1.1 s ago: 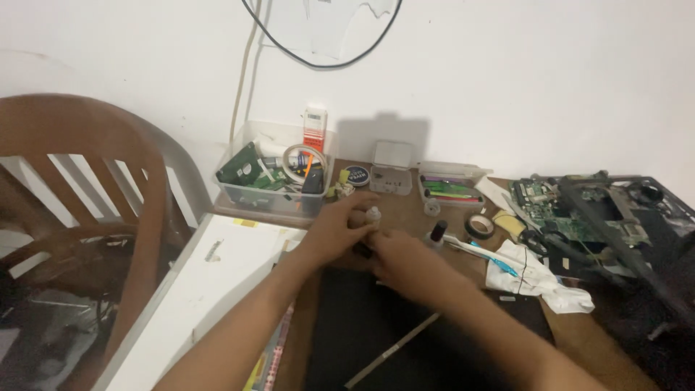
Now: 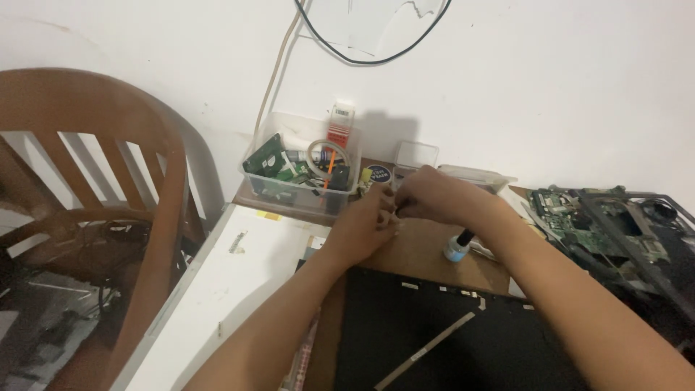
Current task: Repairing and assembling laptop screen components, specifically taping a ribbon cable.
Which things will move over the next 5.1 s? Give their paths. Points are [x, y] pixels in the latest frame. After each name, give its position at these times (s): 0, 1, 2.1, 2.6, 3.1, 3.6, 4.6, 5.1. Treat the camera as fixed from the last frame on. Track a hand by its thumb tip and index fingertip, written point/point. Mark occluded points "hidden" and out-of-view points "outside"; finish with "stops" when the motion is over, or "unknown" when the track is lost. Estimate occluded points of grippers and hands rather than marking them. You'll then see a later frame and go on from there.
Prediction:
small bottle with yellow label: [389, 217] hidden [389, 192] stops
small blue bottle with black cap: [458, 248] [418, 194] stops
white toothbrush: [539, 240] [539, 240] [498, 221] [539, 167] [492, 188] [488, 185] [480, 179] [609, 208]
blue pry tool: hidden hidden hidden [492, 210] [491, 227] hidden hidden [472, 194]
left hand: [399, 226]/[388, 192] [385, 185]/[381, 170] [350, 239]/[342, 234] [342, 235]/[340, 227] [344, 235]/[341, 225] [343, 235]/[340, 227] [346, 235]/[341, 224] [346, 233]/[342, 217]
right hand: [395, 211]/[399, 210] [417, 197]/[421, 173] [459, 222]/[445, 221] [486, 187]/[474, 177] [474, 194]/[461, 190] [463, 184]/[444, 172] [467, 193]/[446, 178] [563, 238]/[564, 234]

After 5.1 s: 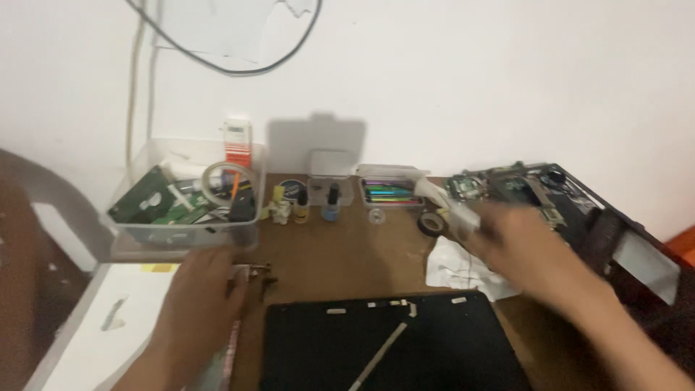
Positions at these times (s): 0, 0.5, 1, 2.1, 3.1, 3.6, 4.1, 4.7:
white toothbrush: [465, 219] [500, 320] [489, 320] [483, 309] [488, 310] [493, 302] [477, 255] [427, 263]
left hand: [243, 275]/[235, 256] [418, 299]/[433, 273] [464, 262]/[479, 250] [476, 257]/[480, 253] [478, 243]/[476, 244] [436, 254]/[435, 247] [250, 383]/[246, 355] outside
right hand: [464, 230]/[467, 223] [514, 326]/[513, 282] [496, 324]/[503, 290] [492, 317]/[497, 277] [494, 316]/[500, 276] [500, 314]/[501, 285] [481, 281]/[487, 260] [474, 310]/[484, 281]

